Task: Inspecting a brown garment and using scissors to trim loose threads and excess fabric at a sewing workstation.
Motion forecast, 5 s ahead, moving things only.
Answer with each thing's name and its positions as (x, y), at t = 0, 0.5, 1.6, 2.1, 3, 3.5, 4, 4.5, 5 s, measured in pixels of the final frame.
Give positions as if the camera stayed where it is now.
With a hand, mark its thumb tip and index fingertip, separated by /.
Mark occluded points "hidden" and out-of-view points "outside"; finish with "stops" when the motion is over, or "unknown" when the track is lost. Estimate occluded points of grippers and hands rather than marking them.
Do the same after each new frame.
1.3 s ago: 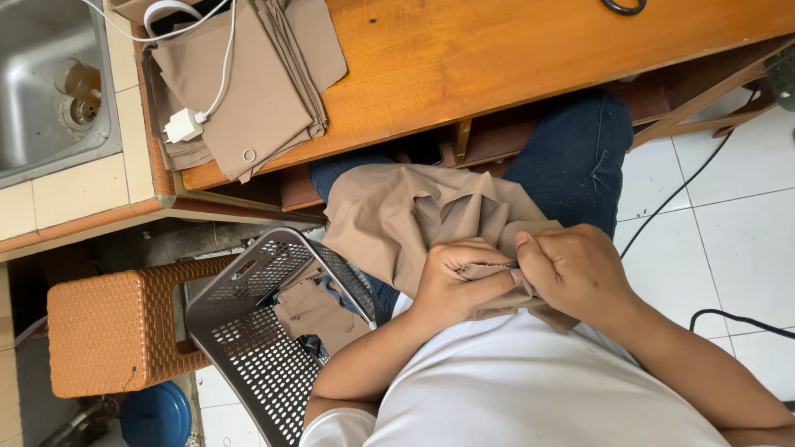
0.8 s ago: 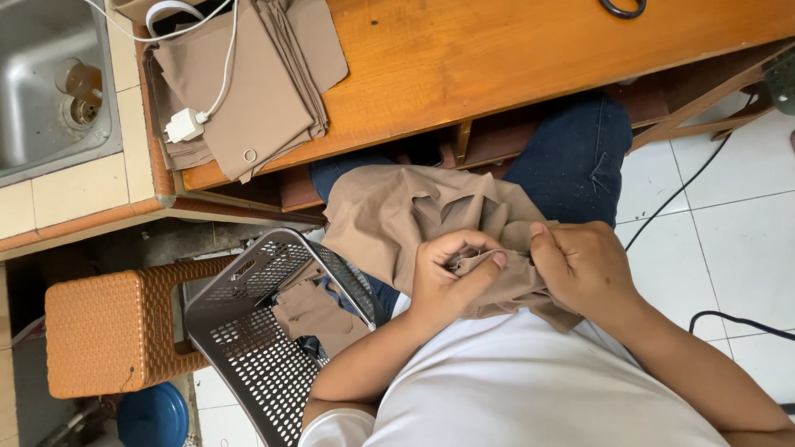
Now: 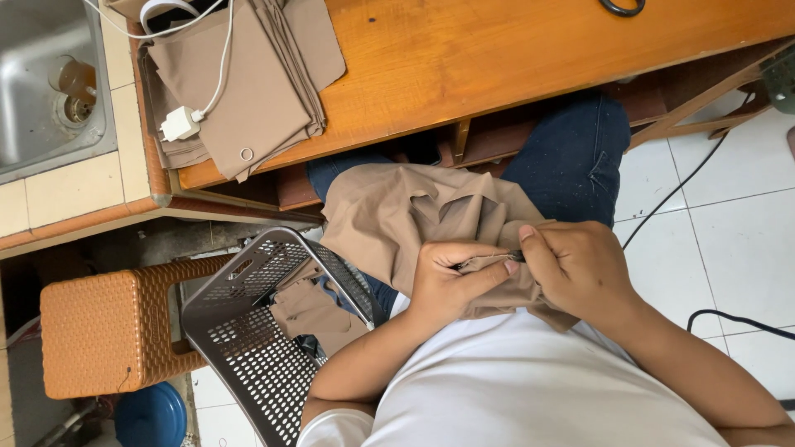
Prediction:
brown garment: (441, 226) (441, 226) (441, 227) (441, 226) (457, 233) (444, 237) (444, 237) (445, 241) (443, 229)
small black thread snips: (515, 256) (514, 257) (513, 258) (510, 259) (561, 258) (555, 265) (569, 262) (568, 267) (557, 269)
left hand: (518, 270)/(512, 257) (517, 271)/(511, 258) (519, 273)/(511, 260) (516, 276)/(511, 266) (486, 259)/(451, 234) (389, 217)/(412, 215) (374, 224)/(389, 255) (420, 230)/(449, 231) (486, 271)/(440, 259)
right hand: (529, 222)/(548, 281) (523, 223)/(545, 279) (520, 225)/(544, 281) (514, 224)/(541, 281) (525, 268)/(517, 260) (513, 299)/(509, 275) (518, 278)/(520, 271) (517, 280)/(519, 278) (512, 282)/(509, 267)

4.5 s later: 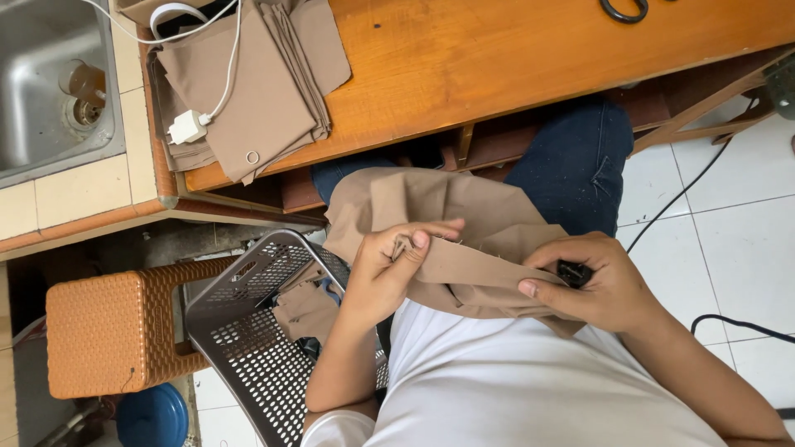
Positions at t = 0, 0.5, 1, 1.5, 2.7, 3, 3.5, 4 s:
brown garment: (450, 246) (448, 234) (448, 228) (451, 227) (454, 229) (456, 229) (459, 236) (456, 243)
small black thread snips: (571, 272) (561, 274) (522, 258) (514, 261) (513, 260) (524, 259) (549, 247) (568, 228)
left hand: (426, 234)/(454, 236) (490, 276)/(445, 263) (498, 274)/(452, 270) (499, 265)/(450, 273) (497, 264)/(452, 276) (510, 271)/(459, 273) (492, 256)/(452, 265) (505, 267)/(460, 263)
right hand: (521, 284)/(522, 283) (516, 286)/(513, 272) (531, 227)/(533, 279) (529, 230)/(530, 281) (522, 229)/(538, 284) (531, 218)/(542, 280) (528, 241)/(503, 254) (538, 222)/(520, 230)

